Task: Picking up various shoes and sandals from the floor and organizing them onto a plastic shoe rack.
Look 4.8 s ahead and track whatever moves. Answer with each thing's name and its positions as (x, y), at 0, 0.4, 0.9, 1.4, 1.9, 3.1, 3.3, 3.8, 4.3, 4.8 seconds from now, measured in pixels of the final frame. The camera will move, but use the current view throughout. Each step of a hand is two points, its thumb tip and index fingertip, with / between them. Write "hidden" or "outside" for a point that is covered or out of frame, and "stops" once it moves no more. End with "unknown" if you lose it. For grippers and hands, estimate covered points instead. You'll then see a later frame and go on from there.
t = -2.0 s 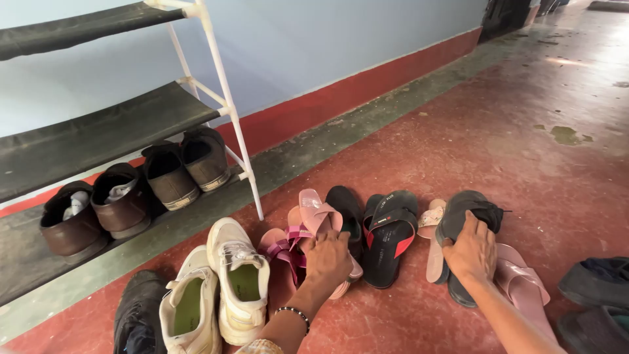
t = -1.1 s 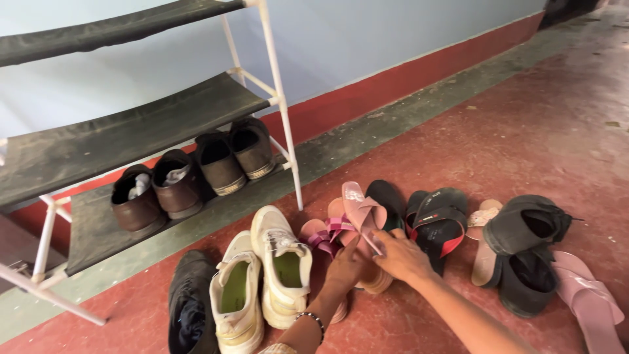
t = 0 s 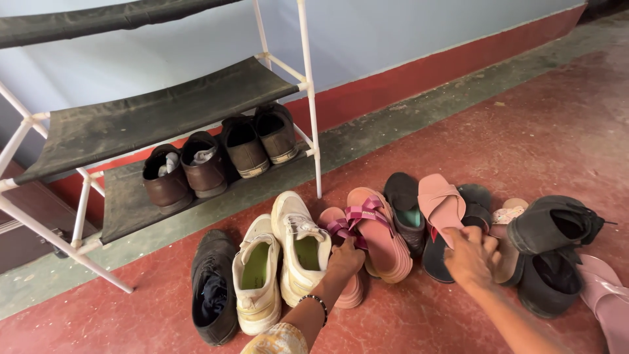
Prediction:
pink platform sandal with checked straps: (340, 254) (339, 255) (354, 218) (351, 220) (342, 249) (347, 232) stops
pink platform sandal with checked straps: (378, 233) (370, 227) (392, 205) (394, 202) (340, 214) (374, 223) stops
left hand: (357, 253)/(352, 236) (356, 249)/(348, 233) (353, 199)/(356, 185) (363, 199)/(361, 191) (328, 209)/(328, 206) (307, 230)/(307, 214) (311, 224)/(314, 214) (389, 229)/(385, 210) (434, 247)/(436, 223) (519, 266)/(527, 231)
right hand: (444, 251)/(444, 230) (371, 251)/(362, 226) (403, 210)/(408, 196) (411, 203)/(412, 185) (353, 212)/(356, 197) (326, 257)/(319, 231) (325, 246)/(322, 226) (397, 248)/(394, 236) (476, 237)/(476, 214) (528, 251)/(540, 222)

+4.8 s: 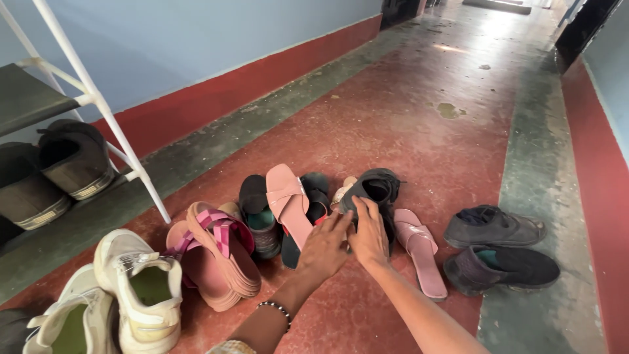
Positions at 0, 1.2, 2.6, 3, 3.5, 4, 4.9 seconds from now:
black canvas lace-up shoe: (371, 193) (371, 193) (360, 210) (347, 190) (231, 180) outside outside
black canvas lace-up shoe: (383, 232) (383, 232) (381, 242) (382, 217) (285, 199) (38, 267) outside
dark grey lace-up shoe with blue sock inside: (493, 229) (491, 224) (427, 221) (427, 221) (427, 221) hidden hidden
left hand: (345, 243)/(345, 209) (384, 232)/(381, 202) (355, 244)/(348, 232) (351, 221)/(346, 212) (235, 209)/(228, 203) outside outside
right hand: (350, 226)/(353, 198) (449, 242)/(468, 226) (373, 257)/(379, 249) (368, 223)/(379, 220) (264, 215)/(272, 201) outside outside

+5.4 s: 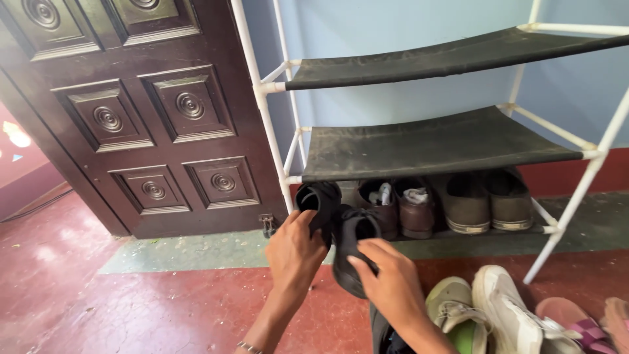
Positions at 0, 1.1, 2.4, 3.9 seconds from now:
black canvas lace-up shoe: (318, 209) (315, 207) (326, 225) (304, 328)
black canvas lace-up shoe: (355, 248) (347, 264) (370, 275) (346, 320)
left hand: (317, 231)/(313, 212) (315, 224)/(319, 204) (324, 245)/(319, 233) outside
right hand: (351, 259)/(358, 246) (332, 271)/(349, 276) (376, 288)/(396, 294) outside

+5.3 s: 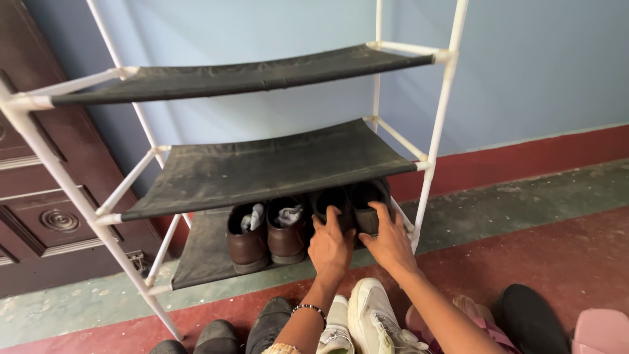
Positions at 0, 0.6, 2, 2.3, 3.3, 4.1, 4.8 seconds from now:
black canvas lace-up shoe: (217, 339) (217, 339) (217, 339) (217, 339) (217, 339) (217, 339) outside
left hand: (354, 232)/(336, 211) (364, 219)/(359, 205) (264, 240)/(243, 230) (266, 245)/(243, 230) (239, 305)/(234, 260) outside unknown
right hand: (361, 236)/(372, 200) (386, 216)/(390, 196) (282, 237)/(295, 217) (280, 245)/(291, 221) (245, 314)/(245, 268) outside outside

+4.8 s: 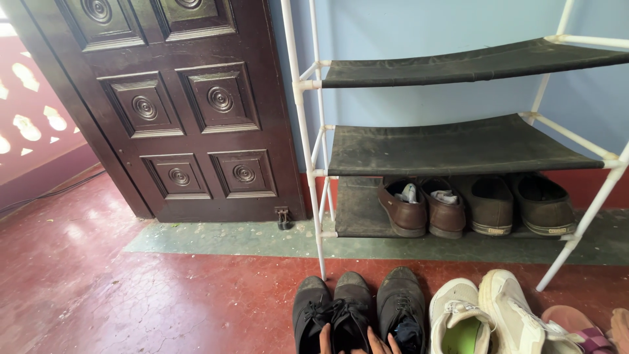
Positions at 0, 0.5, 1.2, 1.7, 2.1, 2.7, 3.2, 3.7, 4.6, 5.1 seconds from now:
black canvas lace-up shoe: hidden hidden (350, 252) (344, 234) (344, 200) (338, 196) (334, 193) (333, 193) (332, 191) (335, 202)
black canvas lace-up shoe: (352, 312) (370, 295) (404, 261) (395, 243) (389, 231) (372, 213) (367, 205) (363, 200) (363, 195) (364, 204)

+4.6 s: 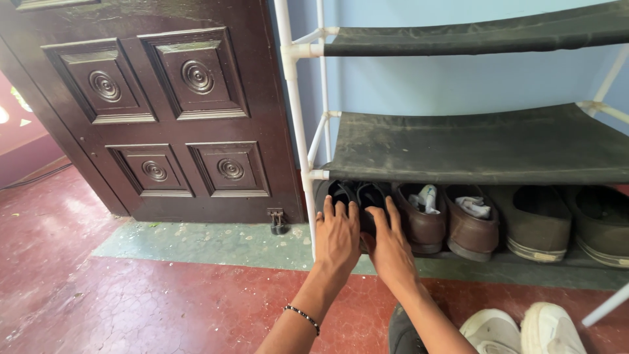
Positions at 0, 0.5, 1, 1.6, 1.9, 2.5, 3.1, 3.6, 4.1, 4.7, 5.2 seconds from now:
black canvas lace-up shoe: (336, 202) (340, 216) (340, 216) (340, 216) (340, 216) (340, 216) hidden hidden hidden hidden hidden
left hand: (356, 234)/(350, 199) (372, 258)/(376, 212) (464, 352)/(451, 295) outside outside outside outside unknown
right hand: (365, 233)/(371, 206) (382, 266)/(385, 214) (469, 344)/(460, 287) outside outside outside outside unknown

